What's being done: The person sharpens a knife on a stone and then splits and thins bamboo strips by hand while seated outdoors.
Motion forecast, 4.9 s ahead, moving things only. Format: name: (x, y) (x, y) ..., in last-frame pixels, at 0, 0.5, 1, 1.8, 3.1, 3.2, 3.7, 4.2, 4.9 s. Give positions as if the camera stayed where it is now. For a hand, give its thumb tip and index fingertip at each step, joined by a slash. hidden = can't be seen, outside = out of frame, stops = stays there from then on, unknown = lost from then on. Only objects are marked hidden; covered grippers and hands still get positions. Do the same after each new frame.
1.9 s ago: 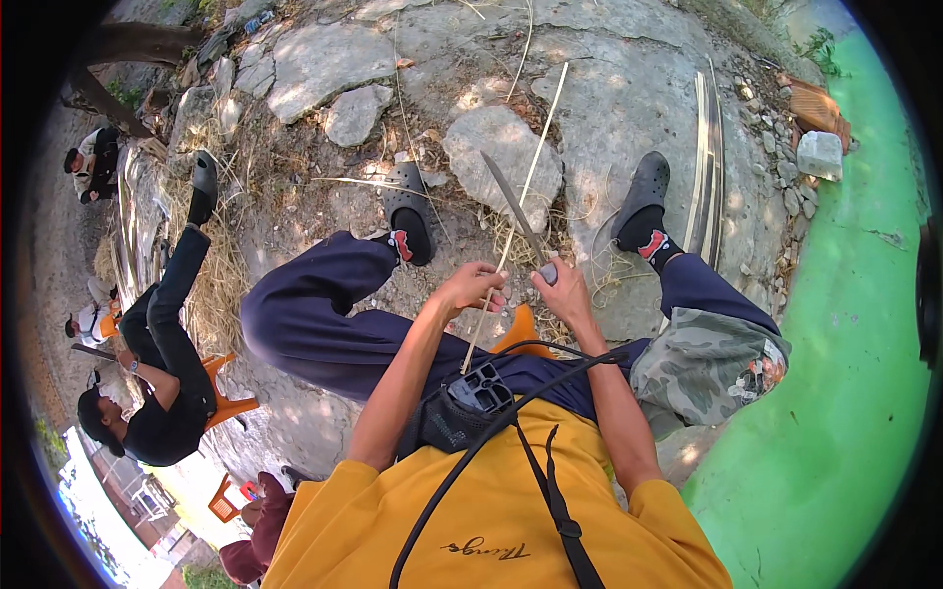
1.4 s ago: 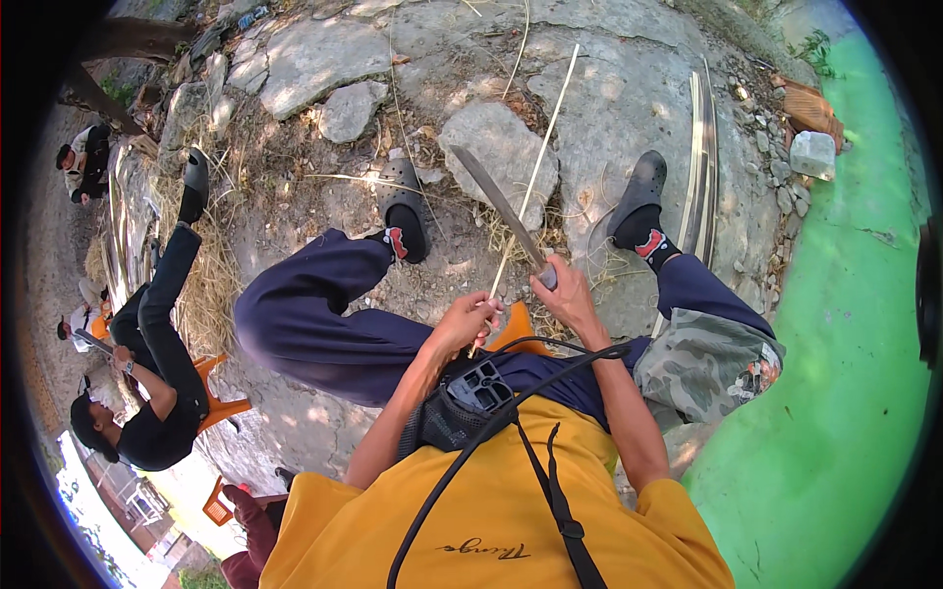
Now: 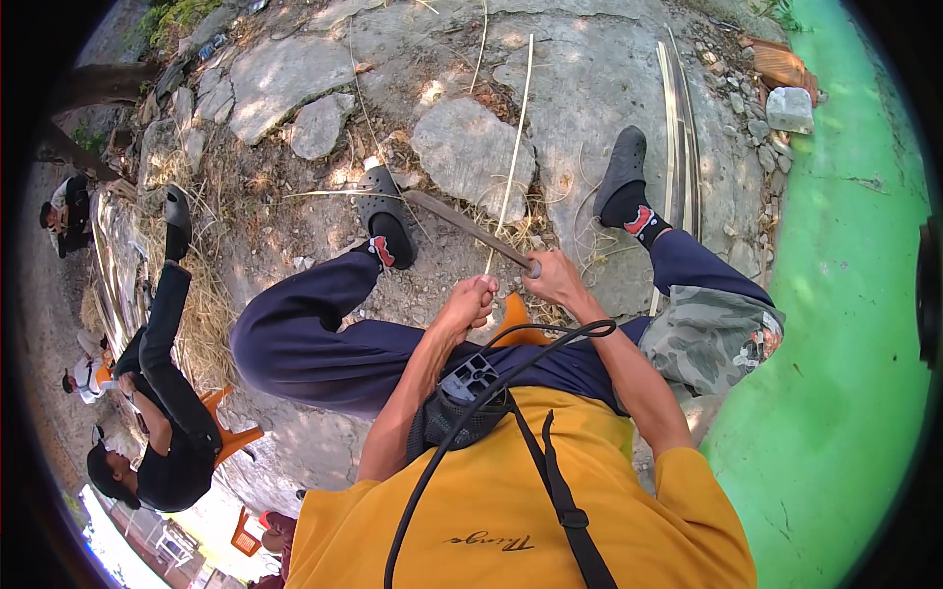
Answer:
long knife with wooden handle: (476, 231) (469, 230) (478, 209) (482, 211) (462, 220) (463, 222) (493, 200) (481, 195) (501, 186)
left hand: (488, 271)/(493, 285) (485, 266)/(488, 282) (488, 267)/(490, 281) (487, 278)/(489, 291) (481, 264)/(480, 280) (482, 264)/(480, 279) (490, 276)/(487, 292) (476, 277)/(475, 293) (470, 287)/(470, 302)
right hand: (527, 273)/(528, 260) (520, 267)/(523, 255) (524, 253)/(527, 242) (526, 257)/(526, 242) (512, 267)/(514, 257) (513, 268)/(513, 255) (528, 253)/(529, 239) (521, 249)/(521, 234) (530, 239)/(532, 227)

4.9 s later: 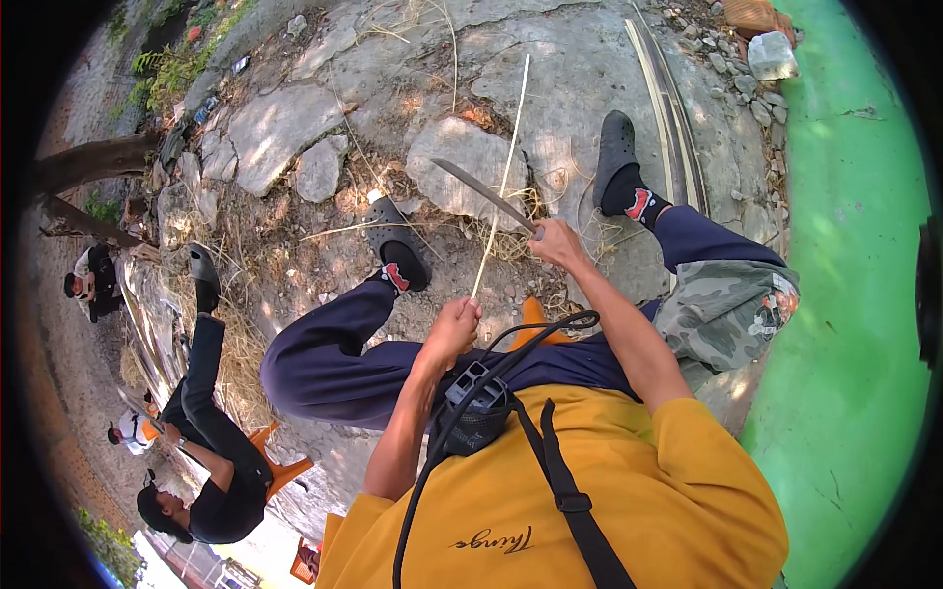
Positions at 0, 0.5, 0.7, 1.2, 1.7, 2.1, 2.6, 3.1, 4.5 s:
long knife with wooden handle: (492, 196) (484, 188) (470, 183) (467, 189) (484, 203) (487, 198) (487, 198) hidden (477, 201)
thin bamboo strip: (501, 194) (489, 198) (468, 206) (462, 220) (480, 223) (495, 214) (493, 223) (514, 177) (491, 221)
left hand: (474, 299)/(477, 313) (457, 313)/(459, 327) (417, 302)/(404, 297) (449, 260)/(415, 253) (487, 200)/(478, 202) outside outside (658, 541)/(599, 528) (491, 237)/(488, 254)
right hand: (529, 242)/(530, 230) (526, 231)/(527, 216) (515, 223)/(515, 213) (511, 233)/(510, 225) (522, 243)/(522, 231) (526, 246)/(530, 228) (528, 246)/(529, 228) (533, 247)/(533, 228) (523, 238)/(522, 224)

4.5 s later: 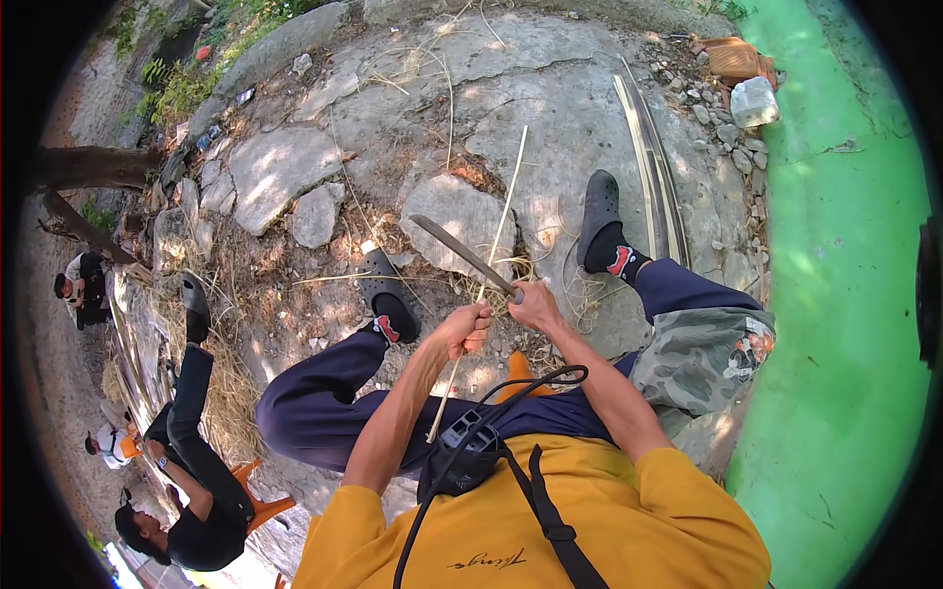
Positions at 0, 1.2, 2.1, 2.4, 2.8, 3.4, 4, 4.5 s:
long knife with wooden handle: (471, 259) (488, 229) (525, 217) (476, 239) (460, 272) (480, 246) (464, 268) (472, 263)
thin bamboo strip: (485, 280) (470, 306) (450, 307) (462, 281) (479, 267) (491, 276) (484, 284) (478, 290)
left hand: (484, 295)/(481, 311) (466, 324)/(460, 343) (445, 319)/(454, 335) (464, 285)/(468, 297) (480, 291)/(484, 298) (487, 306)/(487, 319) (481, 306)/(484, 319) (475, 314)/(479, 328)
right hand: (514, 296)/(514, 282) (524, 272)/(529, 260) (533, 268)/(537, 263) (511, 281)/(518, 269) (501, 308)/(502, 293) (512, 286)/(519, 279) (505, 306)/(508, 294) (508, 302)/(512, 290)

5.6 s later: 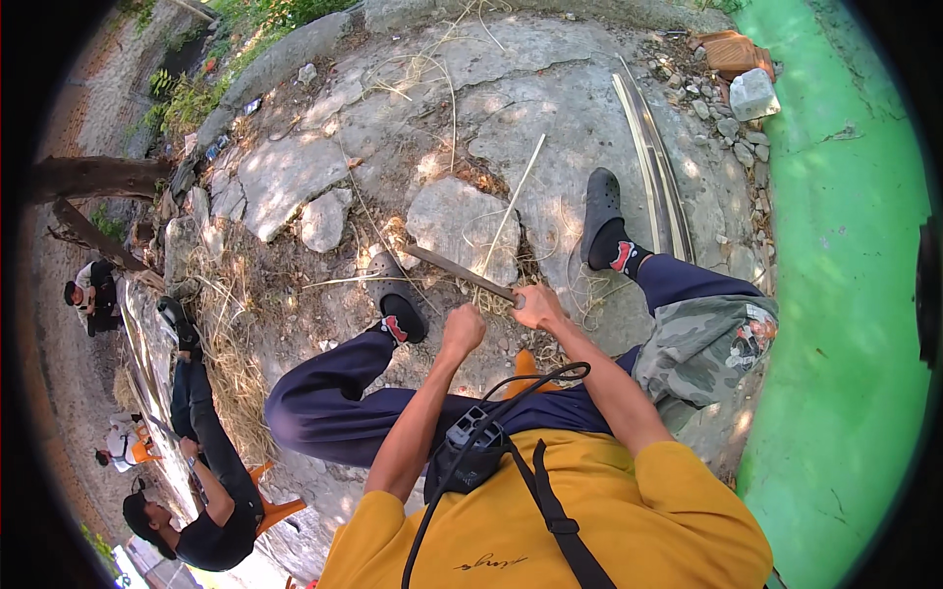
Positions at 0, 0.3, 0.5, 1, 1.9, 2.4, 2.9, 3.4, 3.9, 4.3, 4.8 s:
long knife with wooden handle: (469, 275) (484, 256) (472, 264) (470, 265) (475, 249) (519, 235) (531, 237) (510, 229) (509, 239) (515, 228) (485, 228)
thin bamboo strip: (480, 275) (492, 280) (486, 281) (484, 283) (476, 293) (479, 310) (480, 323) (387, 280) (366, 182) (356, 180) (368, 201)
left hand: (475, 305)/(471, 313) (487, 311)/(482, 321) (485, 305)/(483, 314) (481, 306)/(482, 320) (474, 312)/(473, 329) (479, 330)/(476, 345) (479, 340)/(482, 358) (343, 223)/(418, 272) (370, 172)/(402, 150) (382, 155)/(381, 149) (288, 166)/(363, 159)
right hand: (511, 309)/(513, 297) (516, 300)/(519, 289) (512, 304)/(512, 290) (507, 304)/(511, 290) (504, 294)/(510, 289) (531, 273)/(538, 268) (534, 270)/(540, 271) (510, 263)/(516, 270) (507, 281)/(512, 288) (510, 272)/(514, 279) (493, 300)/(496, 301)

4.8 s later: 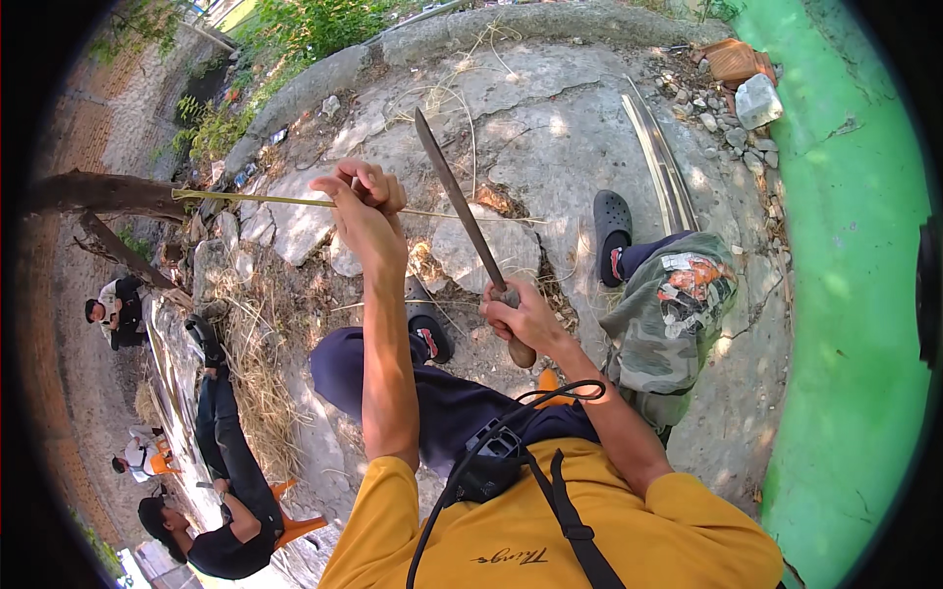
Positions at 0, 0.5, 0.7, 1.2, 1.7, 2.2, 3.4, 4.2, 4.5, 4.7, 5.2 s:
long knife with wooden handle: (477, 236) (472, 248) (470, 249) (476, 251) (494, 259) (490, 257) (497, 257) (476, 274) stops
thin bamboo strip: (368, 208) (383, 220) (387, 223) (394, 228) (400, 232) (400, 234) (399, 239) (395, 240) (394, 249) (395, 253) (403, 248)
left hand: (305, 179)/(365, 175) (315, 197)/(372, 202) (320, 201)/(377, 208) (325, 204)/(384, 214) (331, 207)/(389, 219) (340, 206)/(391, 232) (336, 209)/(391, 244) (313, 214)/(371, 225) (311, 232)/(367, 234) (310, 235)/(365, 234) (320, 230)/(379, 229)
right hand: (486, 300)/(489, 302) (487, 312)/(492, 311) (488, 315)/(493, 314) (497, 320)/(501, 319) (504, 315)/(510, 316) (514, 316)/(521, 319) (528, 311)/(532, 317) (495, 334)/(500, 334) stops

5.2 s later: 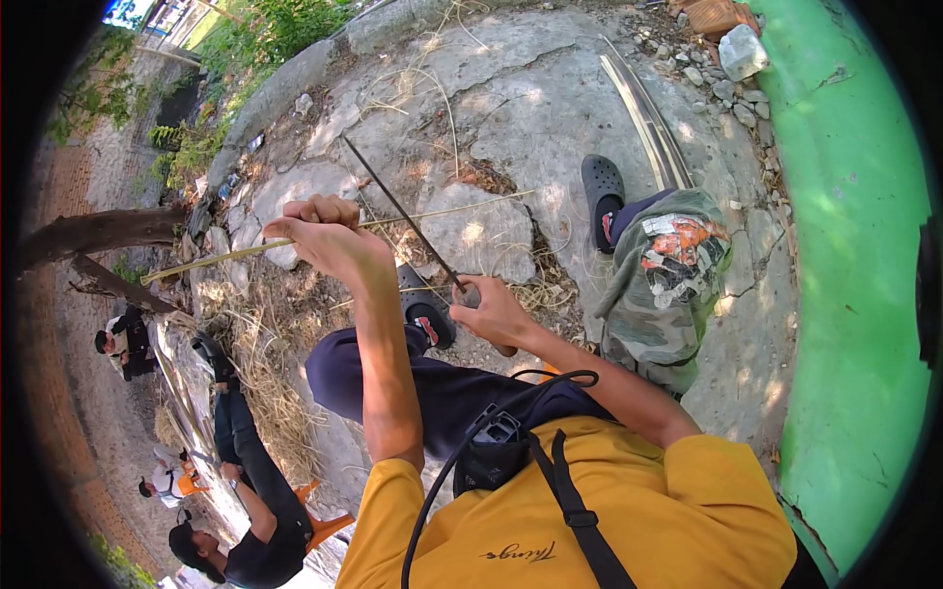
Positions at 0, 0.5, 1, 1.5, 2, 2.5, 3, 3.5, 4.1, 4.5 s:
long knife with wooden handle: (427, 244) (423, 244) (429, 241) (433, 245) (446, 238) (435, 235) (437, 240) (446, 241) (455, 239) (453, 238)
left hand: (258, 227)/(314, 217) (262, 225)/(317, 215) (263, 226)/(319, 214) (263, 230)/(318, 223) (266, 224)/(323, 218) (268, 227)/(329, 216) (269, 227)/(329, 221) stops
right hand: (456, 305)/(462, 300) (457, 309)/(460, 303) (462, 303)/(466, 300) (466, 303)/(470, 298) (467, 296)/(470, 295) (465, 299)/(465, 296) (467, 301)/(470, 300) (471, 300)/(472, 299) stops

